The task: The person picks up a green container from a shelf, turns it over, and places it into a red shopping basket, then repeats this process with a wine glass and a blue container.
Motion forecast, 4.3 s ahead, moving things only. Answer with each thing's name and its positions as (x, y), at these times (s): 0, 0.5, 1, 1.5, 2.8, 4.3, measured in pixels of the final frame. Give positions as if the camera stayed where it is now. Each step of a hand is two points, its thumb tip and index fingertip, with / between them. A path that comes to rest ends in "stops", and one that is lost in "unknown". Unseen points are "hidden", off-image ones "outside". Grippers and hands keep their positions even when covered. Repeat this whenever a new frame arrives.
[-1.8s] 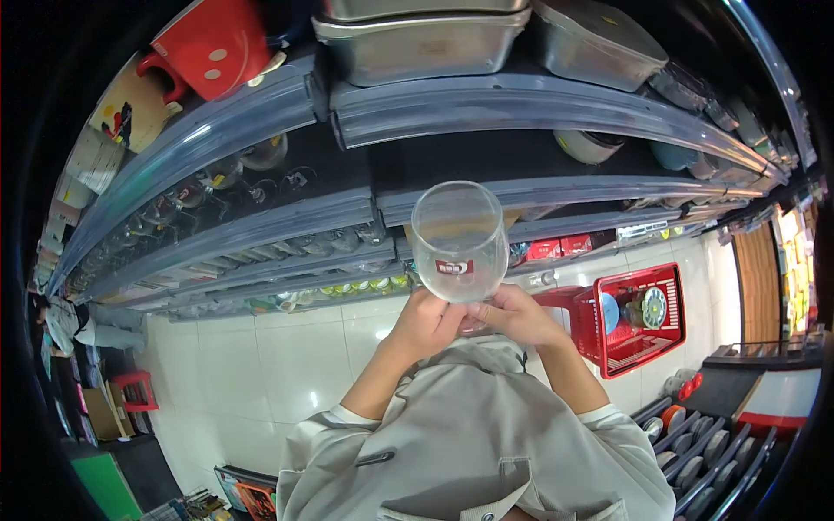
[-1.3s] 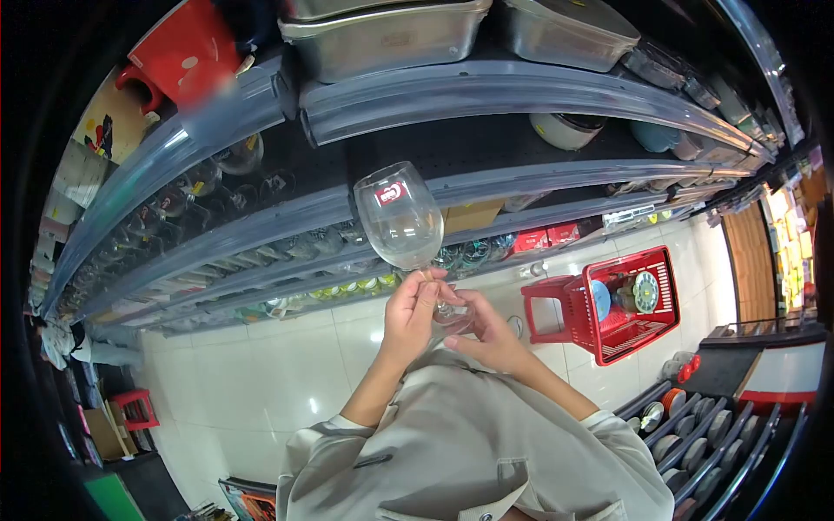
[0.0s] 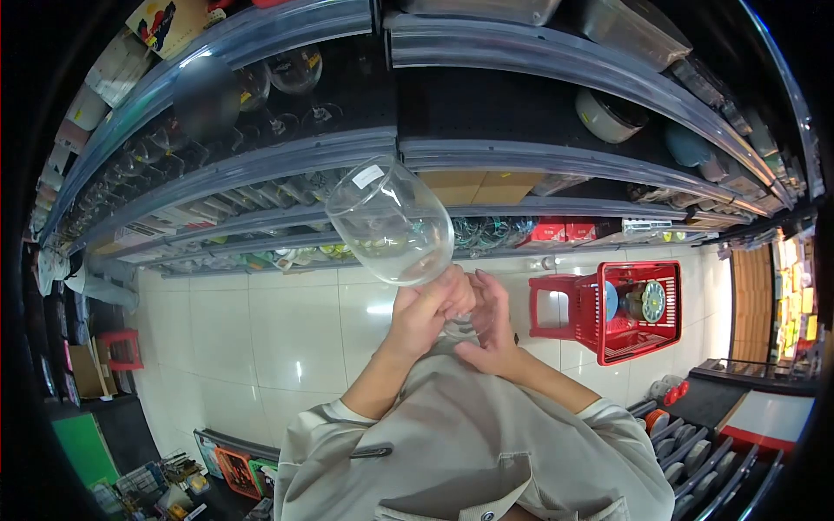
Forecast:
clear wine glass: (401, 237) (393, 244) (398, 228) (388, 239) (388, 238) (431, 223)
left hand: (455, 272)/(452, 292) (456, 264)/(441, 289) (452, 241)/(444, 275) (438, 241)/(431, 279) (441, 239)/(429, 271) (481, 246)/(475, 272)
right hand: (468, 328)/(474, 273) (485, 290)/(451, 285) (492, 305)/(468, 287) (465, 330)/(492, 275) (469, 311)/(479, 283) (522, 280)/(467, 309)

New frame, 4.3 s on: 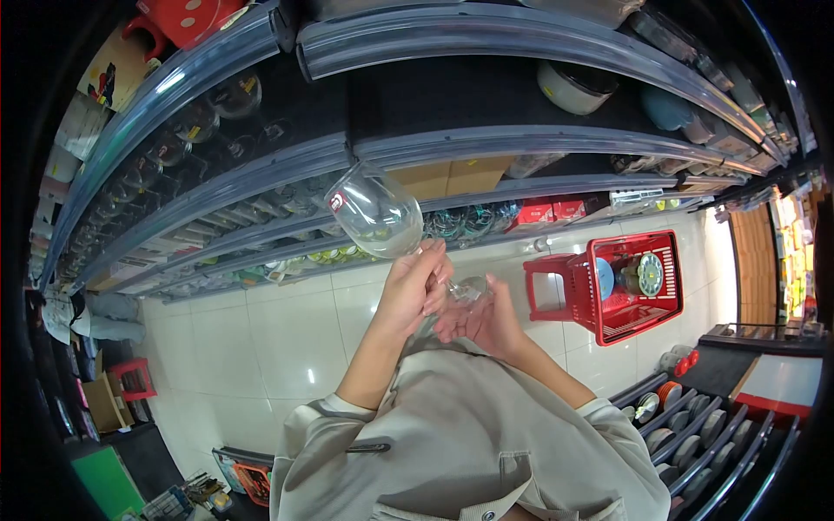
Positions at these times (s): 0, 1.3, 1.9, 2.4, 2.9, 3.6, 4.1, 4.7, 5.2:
clear wine glass: (386, 224) (507, 225) (497, 257) (420, 250) (409, 200) (516, 173) (588, 177) (613, 172) (611, 176)
left hand: (436, 242)/(433, 270) (564, 229)/(565, 258) (529, 229)/(545, 268) (461, 219)/(476, 259) (463, 195)/(454, 235) (564, 180)/(552, 216) (616, 193)/(610, 222) (628, 200)/(625, 220) (624, 203)/(625, 219)
right hand: (490, 271)/(437, 306) (595, 262)/(562, 264) (585, 289)/(581, 235) (515, 293)/(520, 232) (494, 258)/(483, 235) (554, 269)/(589, 225) (618, 254)/(620, 226) (622, 264)/(633, 226) (629, 260)/(629, 229)

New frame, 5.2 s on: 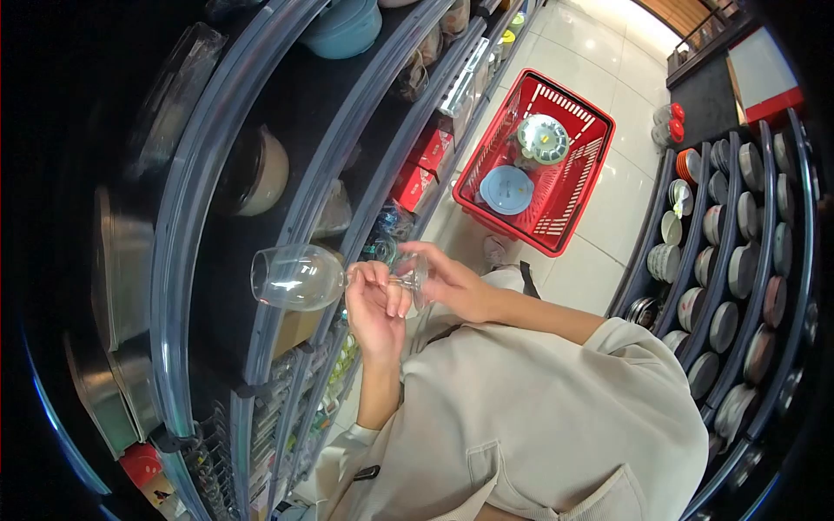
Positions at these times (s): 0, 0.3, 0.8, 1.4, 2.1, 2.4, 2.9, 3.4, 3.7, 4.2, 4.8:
clear wine glass: (313, 277) (309, 294) (321, 325) (355, 303) (381, 250) (406, 261) (443, 292) (519, 324) (489, 309) (452, 300) (381, 261)
left hand: (353, 269)/(370, 279) (347, 275)/(366, 292) (356, 276)/(373, 304) (407, 254)/(412, 286) (441, 218)/(443, 260) (476, 221)/(468, 261) (509, 241)/(494, 269) (508, 301)/(508, 281) (483, 294)/(479, 270) (454, 272)/(447, 277) (424, 244)/(429, 252)
right hand: (418, 300)/(404, 246) (416, 307)/(407, 248) (424, 306)/(406, 262) (470, 259)/(440, 231) (483, 294)/(485, 234) (482, 298)/(503, 240) (514, 237)/(473, 225) (462, 234)/(467, 266) (446, 227)/(425, 257) (448, 232)/(411, 251) (450, 225)/(420, 235)

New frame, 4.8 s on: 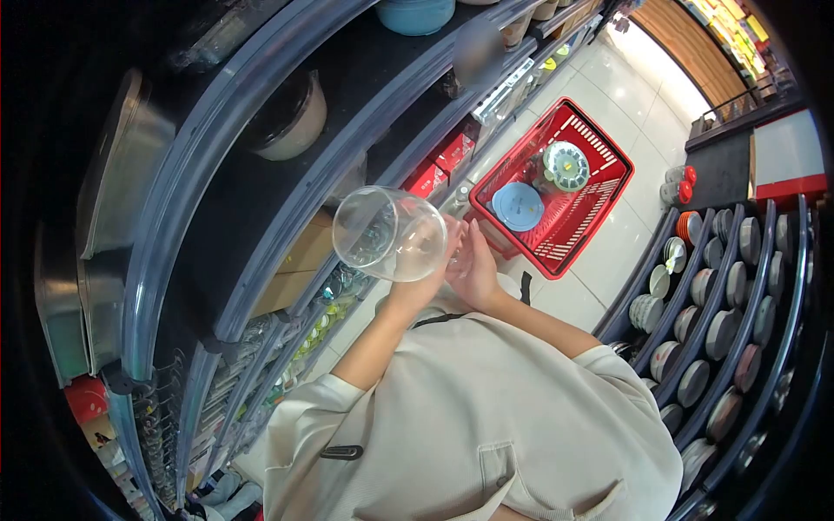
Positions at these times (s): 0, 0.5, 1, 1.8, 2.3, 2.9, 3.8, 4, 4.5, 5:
clear wine glass: (401, 237) (430, 265) (494, 295) (565, 298) (593, 281) (589, 236) (583, 212) (581, 209) (577, 211) (583, 216)
left hand: (456, 227)/(457, 238) (476, 247)/(473, 257) (485, 284)/(478, 276) (531, 279)/(518, 273) (547, 273)/(556, 260) (456, 312)/(451, 309) (421, 369)/(430, 372) (423, 371)/(431, 375) (428, 379)/(427, 378) (422, 373)/(422, 376)
right hand: (476, 219)/(443, 223) (475, 222)/(437, 228) (524, 253)/(498, 257) (579, 290)/(553, 272) (597, 282)/(574, 269) (579, 235)/(574, 241) (573, 214)/(576, 222) (570, 207)/(573, 218) (565, 198)/(561, 209) (576, 200)/(571, 218)

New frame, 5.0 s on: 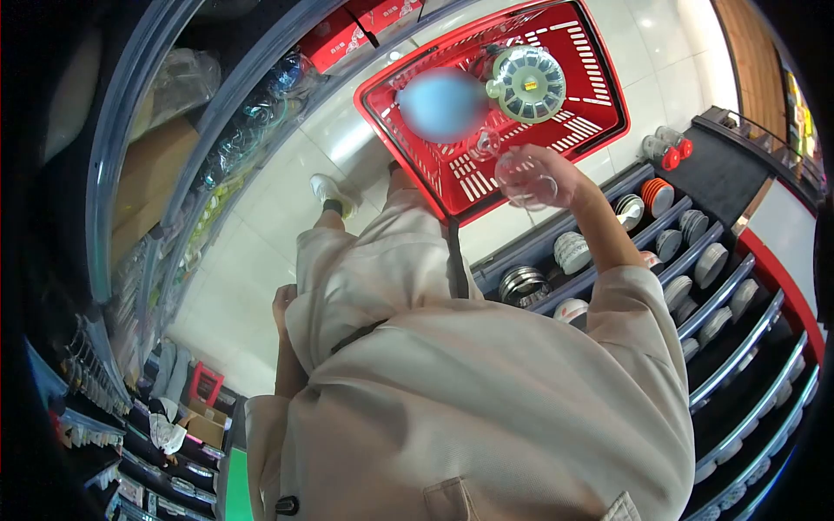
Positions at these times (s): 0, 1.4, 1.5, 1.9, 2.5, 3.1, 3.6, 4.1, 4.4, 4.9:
clear wine glass: (521, 173) (581, 90) (578, 89) stops
left hand: (292, 288)/(294, 288) (287, 275)/(282, 273) (286, 274)/(281, 272) (277, 270)/(288, 277) (275, 268)/(293, 281) (277, 269)/(295, 282) (280, 269)/(296, 281) (281, 267)/(288, 276) (280, 260)/(280, 260) (271, 237)/(271, 246)
right hand: (521, 147)/(503, 166) (597, 83)/(562, 67) (592, 87)/(560, 69) (573, 92)/(548, 75) (536, 94)/(557, 79) (533, 91)/(547, 79) (535, 101)/(558, 87) (540, 125)/(545, 116) (547, 141)/(549, 131) (602, 153)/(563, 117)

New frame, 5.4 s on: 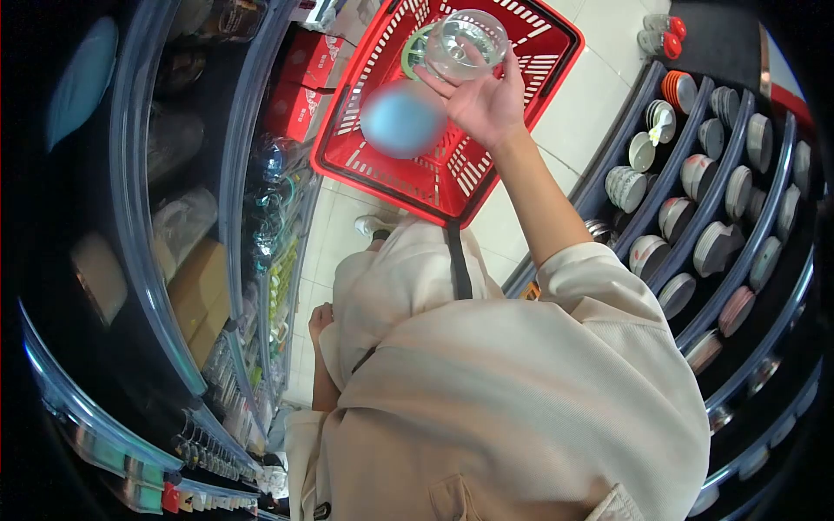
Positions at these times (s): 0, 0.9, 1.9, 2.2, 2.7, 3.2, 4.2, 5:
clear wine glass: (461, 48) (464, 42) (317, 171) (271, 264) (251, 335) (259, 376) (269, 322) (301, 323)
left hand: (325, 304)/(330, 308) (333, 311)/(339, 312) (290, 285)/(296, 280) (223, 271)/(236, 253) (209, 276)/(226, 239) (197, 281)/(226, 239) (255, 337)/(234, 327) (346, 313)/(323, 342)
right hand: (512, 46)/(456, 38) (482, 26)/(455, 22) (375, 68)/(314, 75) (281, 233)/(257, 239) (263, 314)/(250, 327) (260, 339)/(256, 372) (299, 219)/(278, 249) (300, 238)/(294, 263)

